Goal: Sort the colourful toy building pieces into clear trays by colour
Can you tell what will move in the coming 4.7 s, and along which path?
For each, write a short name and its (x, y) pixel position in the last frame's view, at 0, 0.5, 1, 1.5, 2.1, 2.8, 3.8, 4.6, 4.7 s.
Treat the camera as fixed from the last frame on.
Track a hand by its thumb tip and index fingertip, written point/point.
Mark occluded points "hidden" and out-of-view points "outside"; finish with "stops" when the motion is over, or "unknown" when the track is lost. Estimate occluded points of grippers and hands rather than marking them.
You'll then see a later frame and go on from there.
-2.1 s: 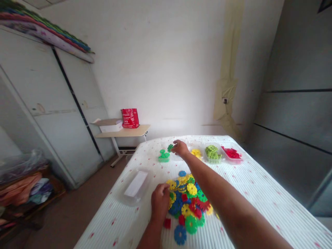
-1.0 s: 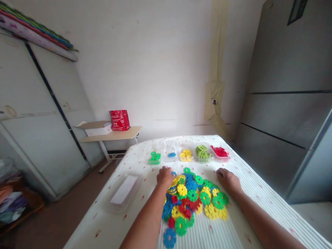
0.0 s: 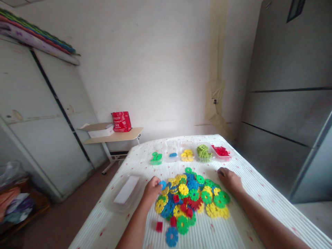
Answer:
blue flower-shaped disc: (163, 185) (165, 187) (166, 187) (163, 186) (173, 150) stops
green flower-shaped disc: (200, 180) (200, 180) (200, 180) (200, 180) (200, 180) (200, 180) (208, 177) (200, 170) (187, 173)
left hand: (162, 185)/(160, 185) (164, 190)/(164, 189) (165, 190)/(168, 187) (163, 184)/(164, 179) (170, 160)/(169, 155) (159, 191)/(163, 189) (159, 192)/(163, 189) (158, 191)/(161, 188) (157, 190)/(160, 188)
right hand: (220, 174)/(218, 175) (221, 174)/(218, 175) (220, 174)/(219, 175) (220, 174)/(218, 175) (220, 174)/(218, 175) (207, 175)/(206, 173) (206, 178)/(205, 178) (202, 172)/(200, 174) (188, 179)/(187, 179)

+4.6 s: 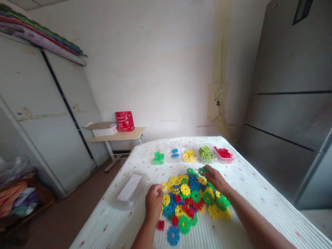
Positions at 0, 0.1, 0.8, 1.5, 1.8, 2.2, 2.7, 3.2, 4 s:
green flower-shaped disc: (202, 171) (190, 173) hidden hidden hidden hidden hidden hidden hidden
yellow flower-shaped disc: hidden hidden (163, 187) (164, 185) (163, 187) (171, 178) (174, 180) (170, 181) (174, 185)
left hand: (160, 190)/(164, 188) (159, 189)/(162, 187) (158, 189)/(161, 186) (164, 189)/(164, 183) (162, 189)/(163, 184) (169, 178)/(171, 174) (173, 182)/(173, 180) (169, 183)/(169, 181) (172, 188)/(170, 186)
right hand: (205, 173)/(203, 175) (190, 180)/(189, 179) (176, 164)/(173, 166) (218, 176)/(217, 178) (217, 178)/(215, 180) (215, 180)/(214, 183) (215, 181)/(214, 184) (214, 181)/(212, 183) (179, 183)/(178, 186)

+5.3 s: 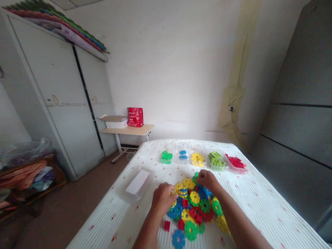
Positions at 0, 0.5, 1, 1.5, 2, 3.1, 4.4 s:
green flower-shaped disc: (197, 176) (198, 174) (191, 170) hidden hidden hidden hidden
left hand: (175, 196)/(175, 190) (172, 202)/(173, 194) (165, 189)/(169, 191) (163, 188)/(167, 187) (163, 189)/(167, 186) (175, 189)/(182, 180) (191, 167)/(192, 164)
right hand: (199, 181)/(199, 181) (201, 176)/(198, 172) (193, 172)/(191, 170) (181, 154)/(179, 153) (235, 186)/(234, 186) (238, 189)/(236, 189) (233, 190)/(230, 190)

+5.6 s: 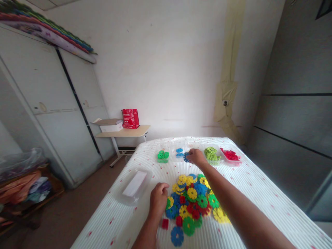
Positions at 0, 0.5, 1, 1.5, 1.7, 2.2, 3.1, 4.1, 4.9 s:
blue flower-shaped disc: (186, 157) (177, 152) hidden hidden hidden hidden hidden hidden hidden
blue flower-shaped disc: hidden hidden hidden hidden hidden (183, 185) (179, 182) (179, 150) hidden
left hand: (164, 190)/(169, 187) (163, 191)/(169, 188) (164, 184)/(168, 182) (174, 179)/(176, 179) (181, 188)/(182, 187) (182, 188)/(183, 183) (177, 181)/(179, 176) (164, 181)/(165, 176) (169, 185)/(172, 185)
right hand: (189, 159)/(188, 158) (180, 148)/(180, 144) (222, 174)/(221, 174) (235, 182)/(232, 182) (235, 183)/(232, 182) (235, 183)/(232, 183) (219, 180)/(215, 180) (182, 153)/(183, 150) (236, 177)/(235, 176)

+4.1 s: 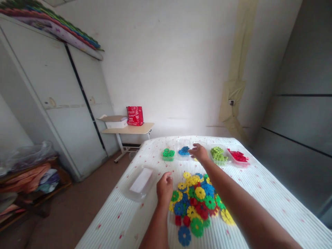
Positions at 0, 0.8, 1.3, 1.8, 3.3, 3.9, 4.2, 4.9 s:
green flower-shaped disc: (175, 196) (175, 196) (175, 195) (171, 186) (189, 183) (173, 151) hidden hidden
left hand: (170, 178)/(171, 173) (176, 183)/(178, 183) (172, 201)/(177, 190) (171, 190)/(171, 191) (185, 185)/(188, 183) (166, 179)/(167, 177) (166, 180)/(168, 179) (174, 182)/(177, 181)
right hand: (189, 151)/(189, 149) (244, 178)/(242, 177) (242, 180)/(239, 178) (239, 179)/(236, 179) (194, 184)/(189, 183) (177, 157)/(176, 153) (188, 161)/(186, 159) (241, 183)/(237, 181)

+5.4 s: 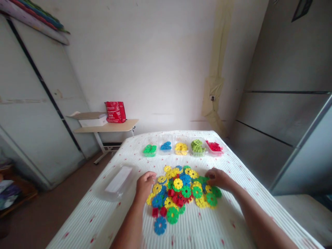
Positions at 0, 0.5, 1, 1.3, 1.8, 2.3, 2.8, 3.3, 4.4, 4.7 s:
green flower-shaped disc: (204, 181) (204, 177) (204, 178) (207, 175) (191, 167) (149, 143) hidden hidden hidden hidden
left hand: (153, 177)/(156, 176) (154, 177)/(156, 176) (153, 176)/(156, 176) (153, 176)/(156, 177) (152, 175)/(155, 175) (150, 176)/(154, 175) (152, 176)/(155, 175) (154, 184)/(159, 185) (162, 183)/(162, 180) (161, 183)/(162, 180)
right hand: (209, 182)/(207, 179) (207, 179)/(202, 175) (207, 180)/(205, 178) (207, 176)/(208, 175) (192, 169)/(190, 165) (157, 145)/(157, 143) (198, 154)/(198, 155) (213, 166)/(211, 166) stops

